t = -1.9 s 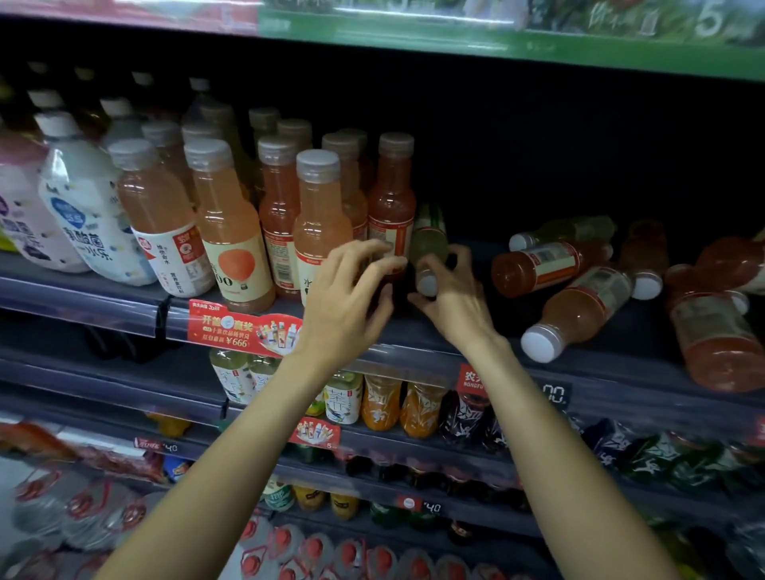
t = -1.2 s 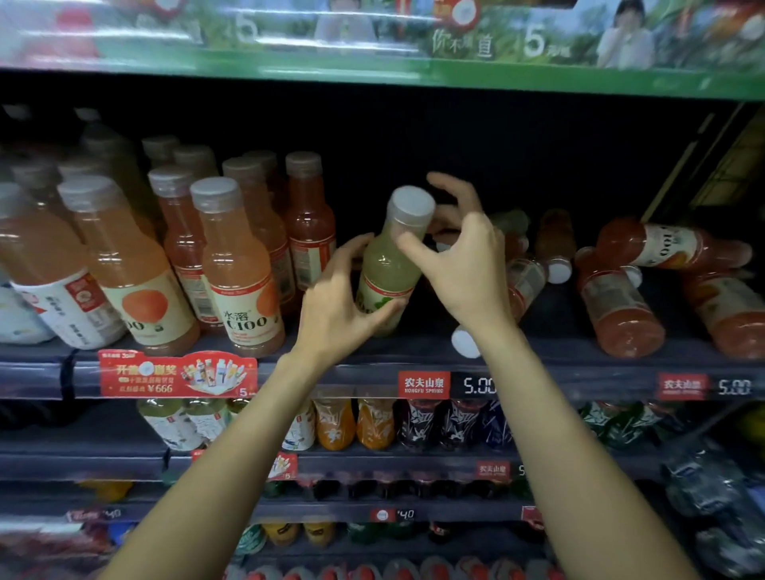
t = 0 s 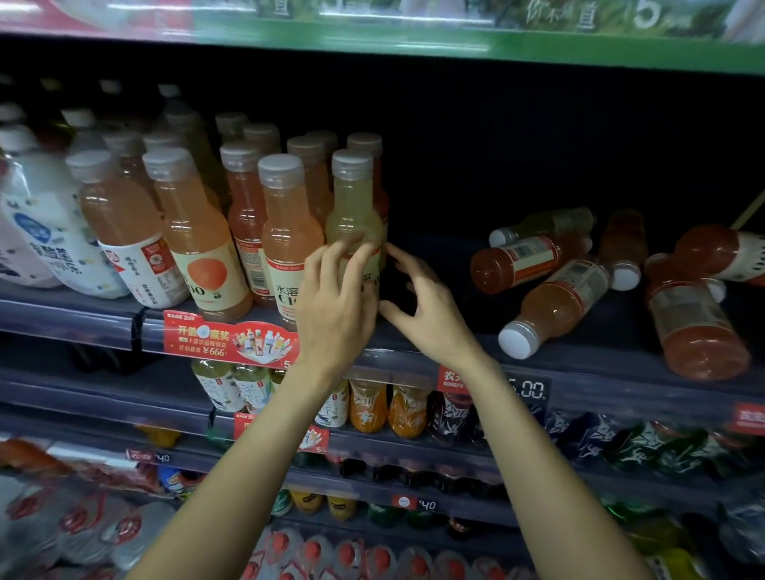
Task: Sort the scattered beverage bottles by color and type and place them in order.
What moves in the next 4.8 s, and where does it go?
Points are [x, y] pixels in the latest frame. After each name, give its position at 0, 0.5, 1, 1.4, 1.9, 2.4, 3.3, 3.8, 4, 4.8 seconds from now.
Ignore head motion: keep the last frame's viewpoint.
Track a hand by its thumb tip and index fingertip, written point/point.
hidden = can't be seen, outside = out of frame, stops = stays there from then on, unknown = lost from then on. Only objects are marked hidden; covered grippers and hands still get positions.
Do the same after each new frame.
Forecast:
red C100 drink bottle: [526, 259] [533, 259] [535, 272] [502, 298] [473, 260] [443, 240] [419, 211] stops
orange C100 drink bottle: [559, 303] [561, 305] [598, 306] [600, 302] [596, 301] [596, 301] [596, 301] [587, 309] [564, 302] [417, 252]
left hand: [360, 279]/[365, 238] [504, 290]/[494, 249] [505, 309]/[509, 259] [498, 320]/[488, 258] [473, 303]/[437, 242] [377, 262]/[368, 221] [409, 288]/[393, 250] [577, 345]/[544, 301] [532, 327]/[513, 292] [411, 302]/[387, 235]
right hand: [378, 299]/[385, 243] [531, 304]/[517, 299] [573, 302]/[562, 298] [551, 306]/[540, 312] [474, 299]/[480, 253] [421, 248]/[461, 208] [487, 271]/[484, 244] [611, 303]/[578, 281] [596, 326]/[560, 269] [411, 301]/[427, 253]

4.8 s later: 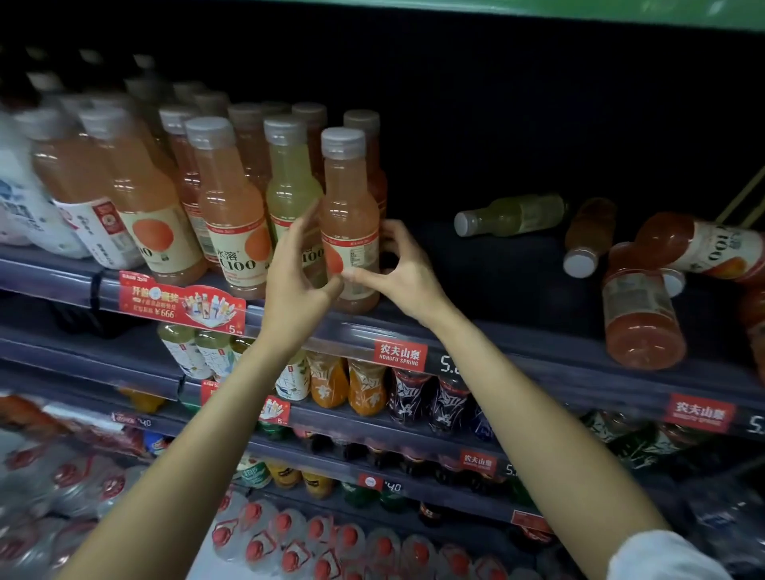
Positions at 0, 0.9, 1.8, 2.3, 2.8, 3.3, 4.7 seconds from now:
green C100 drink bottle: [514, 215] [523, 215] [417, 275] [428, 204] [406, 183] [398, 177] [398, 177]
red C100 drink bottle: [638, 311] [638, 311] [638, 311] [638, 311] [638, 311] [638, 311] [560, 305]
left hand: [342, 272]/[317, 203] [356, 268]/[318, 228] [373, 274]/[318, 225] [371, 274]/[316, 224] [369, 276]/[315, 226] [391, 285]/[372, 255] [559, 328]/[551, 260]
right hand: [344, 271]/[369, 226] [475, 245]/[461, 231] [450, 274]/[399, 252] [413, 225]/[439, 170] [409, 215]/[433, 178] [466, 258]/[453, 233] [649, 315]/[653, 296]

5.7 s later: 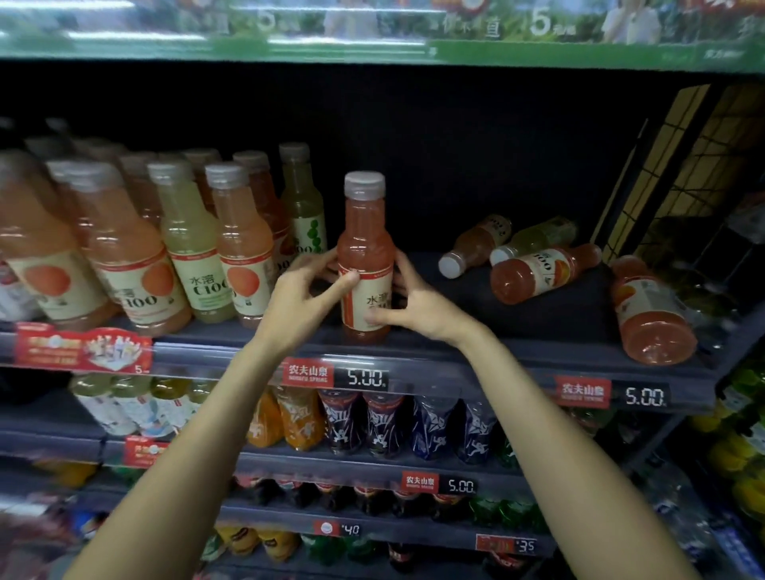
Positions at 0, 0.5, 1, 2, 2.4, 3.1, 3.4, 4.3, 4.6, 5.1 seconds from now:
red C100 drink bottle: [365, 259] [322, 230] [329, 204] stops
orange C100 drink bottle: [477, 244] [477, 244] [477, 244] [450, 248] [411, 246] [319, 248] [308, 244] stops
red C100 drink bottle: [541, 271] [541, 271] [541, 271] [541, 271] [541, 271] [541, 271] [541, 271] [550, 267] [545, 289] [532, 273]
left hand: [359, 272]/[352, 252] [265, 278]/[222, 242] [349, 272]/[351, 262] [432, 274]/[431, 244] [402, 214]/[395, 168] [331, 260]/[294, 212] [307, 254]/[289, 220] [547, 272]/[525, 260] [534, 311]/[533, 260] [520, 300]/[496, 252]
right hand: [363, 315]/[380, 244] [321, 272]/[349, 231] [424, 266]/[416, 243] [471, 276]/[466, 222] [398, 280]/[429, 207] [324, 288]/[342, 232] [308, 287]/[329, 227] [553, 296]/[538, 268] [553, 296]/[569, 272] [548, 294]/[564, 280]

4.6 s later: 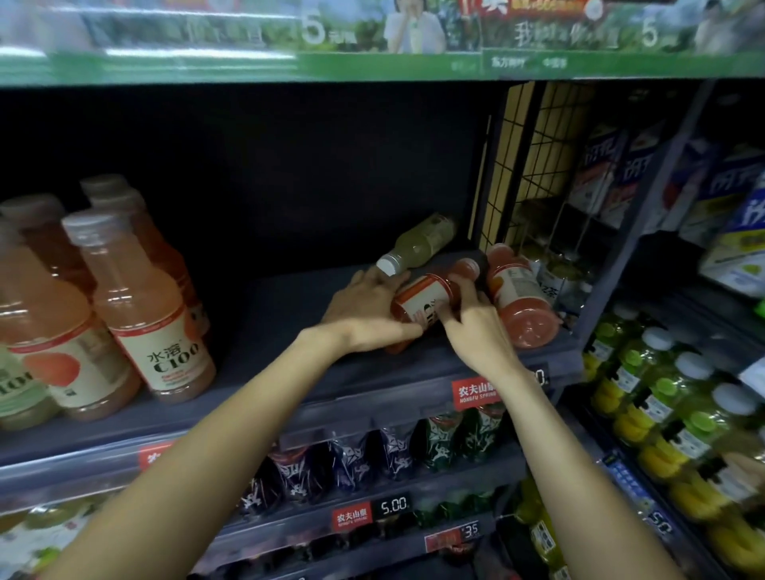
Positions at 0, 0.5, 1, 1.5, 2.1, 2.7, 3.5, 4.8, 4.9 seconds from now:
red C100 drink bottle: [427, 299] [410, 287] [291, 263] [219, 264] [185, 236] stops
green C100 drink bottle: [420, 243] [420, 243] [420, 243] [420, 243] [420, 243] [408, 248] [348, 313] [228, 272] [228, 272]
left hand: [422, 322]/[414, 268] [406, 315]/[376, 267] [244, 306]/[228, 266] [173, 309]/[62, 249] [155, 327]/[83, 278] [301, 350]/[296, 328] [320, 341]/[296, 312] [283, 348]/[270, 311] [335, 343]/[328, 316]
right hand: [438, 302]/[450, 274] [431, 303]/[444, 285] [277, 299]/[309, 236] [220, 291]/[241, 226] [295, 301]/[278, 281] [379, 280]/[368, 271] [372, 331]/[343, 287] [307, 303]/[293, 257] [375, 304]/[360, 273]

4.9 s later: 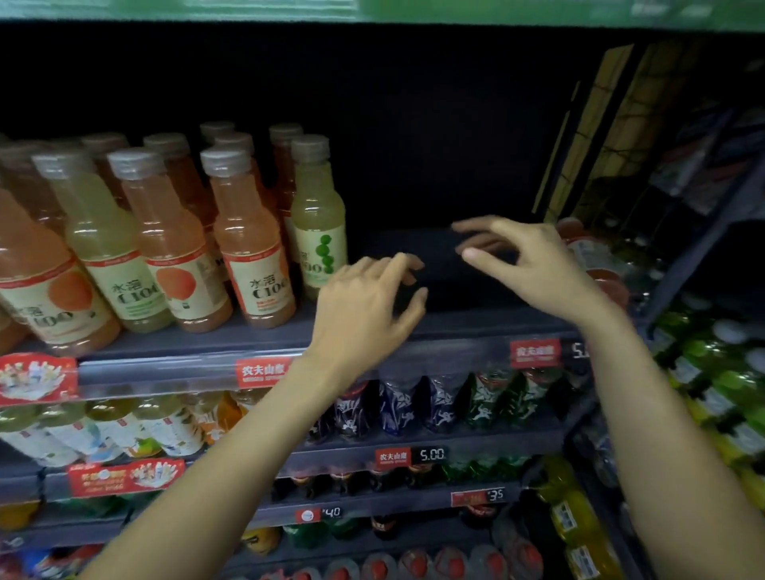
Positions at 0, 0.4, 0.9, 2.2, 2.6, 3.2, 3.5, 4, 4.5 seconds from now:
orange C100 drink bottle: [174, 245] [174, 245] [174, 245] [174, 245] [160, 231] [147, 227] [154, 221] stops
orange C100 drink bottle: [250, 242] [250, 242] [250, 242] [250, 242] [248, 236] [231, 237] stops
green C100 drink bottle: [318, 219] [318, 219] [318, 219] [318, 219] [318, 219] [318, 219] [316, 217] [311, 219] [377, 221]
red C100 drink bottle: [594, 263] [592, 268] [560, 230] [360, 202] [294, 170] stops
left hand: [423, 284]/[416, 261] [563, 293]/[561, 235] [556, 229]/[517, 211] [268, 260]/[224, 207] [196, 277]/[142, 231] [238, 261]/[169, 215] [251, 266]/[183, 216] [249, 264]/[176, 213] [263, 253]/[216, 215]
right hand: [461, 254]/[449, 224] [562, 274]/[589, 282] [552, 256]/[576, 217] [376, 244]/[395, 206] [252, 273]/[276, 200] [263, 264]/[261, 204] [298, 217]/[344, 191] [302, 225]/[351, 205] [379, 227]/[420, 200]

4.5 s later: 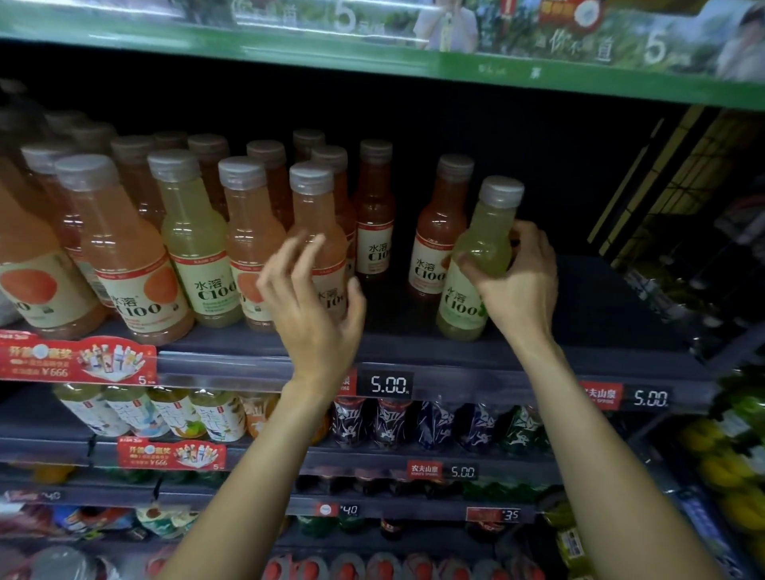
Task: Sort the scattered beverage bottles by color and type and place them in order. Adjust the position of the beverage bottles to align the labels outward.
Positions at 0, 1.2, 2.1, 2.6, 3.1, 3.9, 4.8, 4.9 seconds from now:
red C100 drink bottle: [339, 203] [339, 203] [339, 203] [365, 222] [406, 259] [416, 263] [573, 276] [592, 275]
red C100 drink bottle: [373, 212] [373, 212] [379, 201] [406, 201] [449, 235] [458, 240] [614, 224] [641, 222]
green C100 drink bottle: [478, 261] [491, 216] stops
red C100 drink bottle: [439, 230] [474, 249] [530, 252] [530, 252] [530, 252] [509, 268] [626, 286] [645, 285]
left hand: [349, 272]/[316, 235] [335, 269]/[292, 216] [344, 256]/[281, 197] [341, 251]/[277, 197] [419, 289]/[376, 206] [445, 293]/[418, 230] [619, 295]/[571, 244] [638, 294]/[592, 246]
right hand: [458, 256]/[500, 232] [444, 254]/[496, 203] [329, 205]/[344, 183] [350, 199]/[356, 206] [399, 228]/[408, 218] [475, 295]/[505, 252] [596, 306]/[603, 270] [610, 306]/[624, 272]

